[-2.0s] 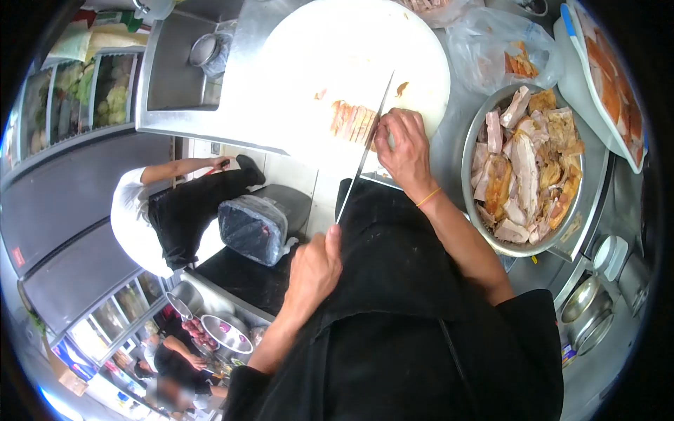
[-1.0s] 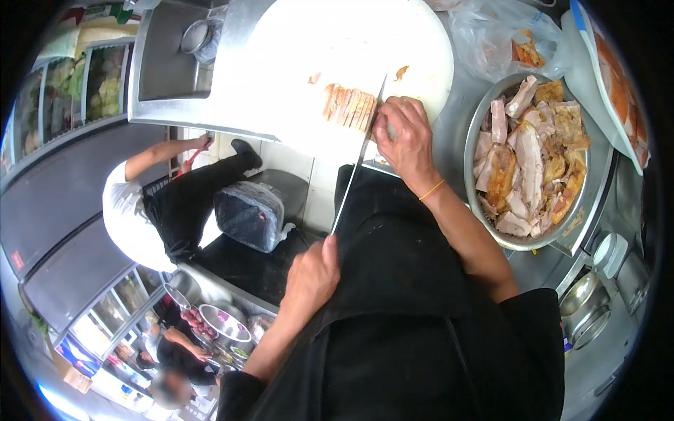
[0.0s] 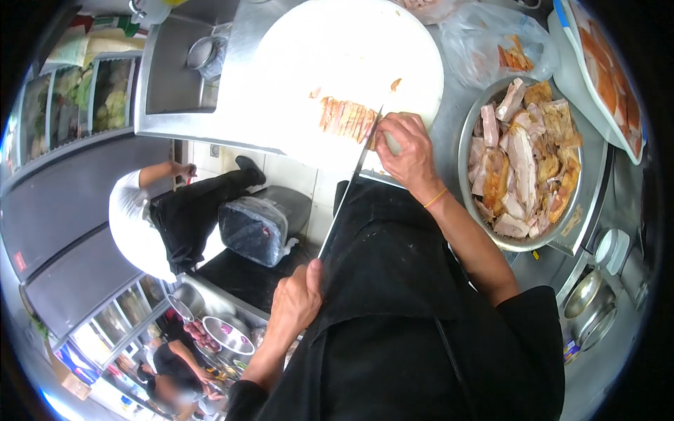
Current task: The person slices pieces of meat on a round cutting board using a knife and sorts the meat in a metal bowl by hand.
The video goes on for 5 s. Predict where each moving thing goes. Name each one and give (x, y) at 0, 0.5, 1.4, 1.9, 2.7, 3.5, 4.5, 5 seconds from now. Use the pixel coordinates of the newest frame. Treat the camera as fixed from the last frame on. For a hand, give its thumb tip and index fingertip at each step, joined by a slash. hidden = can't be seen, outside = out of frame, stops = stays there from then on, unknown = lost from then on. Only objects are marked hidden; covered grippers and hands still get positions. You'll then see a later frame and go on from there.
large knife with yellow handle: (337, 216) (359, 166) (268, 174) (293, 170) (351, 51) (301, 124) (341, 153) (365, 162)
sliced block of cooked pork: (353, 121) (347, 119) (327, 106) (321, 97) outside hidden hidden hidden
long pale strip of pork: hidden hidden hidden hidden hidden hidden (554, 194) (570, 191)
left hand: (316, 261)/(310, 280) (341, 198)/(337, 222) (249, 196)/(258, 233) (271, 188)/(274, 223) (320, 67)/(332, 112) (277, 147)/(293, 182) (316, 175)/(332, 208) (343, 182)/(356, 215)
right hand: (382, 135)/(382, 127) (384, 140)/(384, 129) (342, 91)/(345, 75) (308, 99)/(313, 91) outside (451, 5)/outside (556, 185)/(565, 186) (569, 196)/(566, 193)

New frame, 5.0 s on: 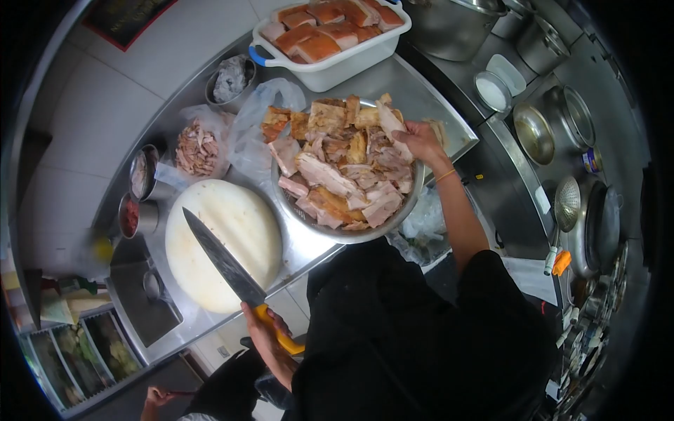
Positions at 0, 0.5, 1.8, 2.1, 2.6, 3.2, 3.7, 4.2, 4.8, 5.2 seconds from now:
large knife with yellow handle: (242, 283) (239, 283) (221, 302) (221, 296) (221, 302) (223, 301) (226, 304) (234, 315) (255, 314) (231, 321)
long pale strip of pork: (393, 128) (391, 115) (372, 130) stops
short browned chunk of pork: (382, 205) (382, 205) (381, 214) (380, 214) (380, 200) (362, 182) (273, 198) (229, 265) (231, 269) (225, 272)
left hand: (240, 302)/(269, 314) (238, 305)/(268, 315) (220, 321)/(249, 331) (219, 315)/(246, 327) (219, 321)/(248, 329) (223, 320)/(250, 329) (227, 324)/(255, 335) (243, 343)/(268, 355) (259, 340)/(277, 352) (241, 350)/(268, 360)
right hand: (392, 133)/(394, 134) (391, 114)/(386, 117) (390, 218)/(381, 204) (385, 221)/(378, 205) (384, 204)/(380, 194) (362, 157)/(349, 164) (269, 206)/(266, 201) (244, 267)/(226, 249) (244, 269)/(236, 260) (230, 281)/(220, 268)

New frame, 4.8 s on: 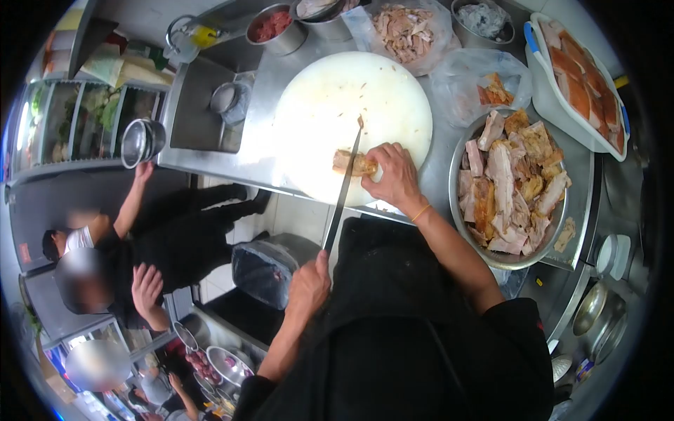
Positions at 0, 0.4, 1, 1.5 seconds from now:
large knife with yellow handle: (336, 220) (311, 210) (308, 215) (304, 215)
short browned chunk of pork: (355, 163) (348, 160) (368, 126) (486, 97)
left hand: (321, 250)/(319, 269) (300, 249)/(310, 272) stops
right hand: (368, 174)/(370, 160) (345, 172)/(348, 152) (359, 136)/(366, 124) (477, 69)/(484, 66)

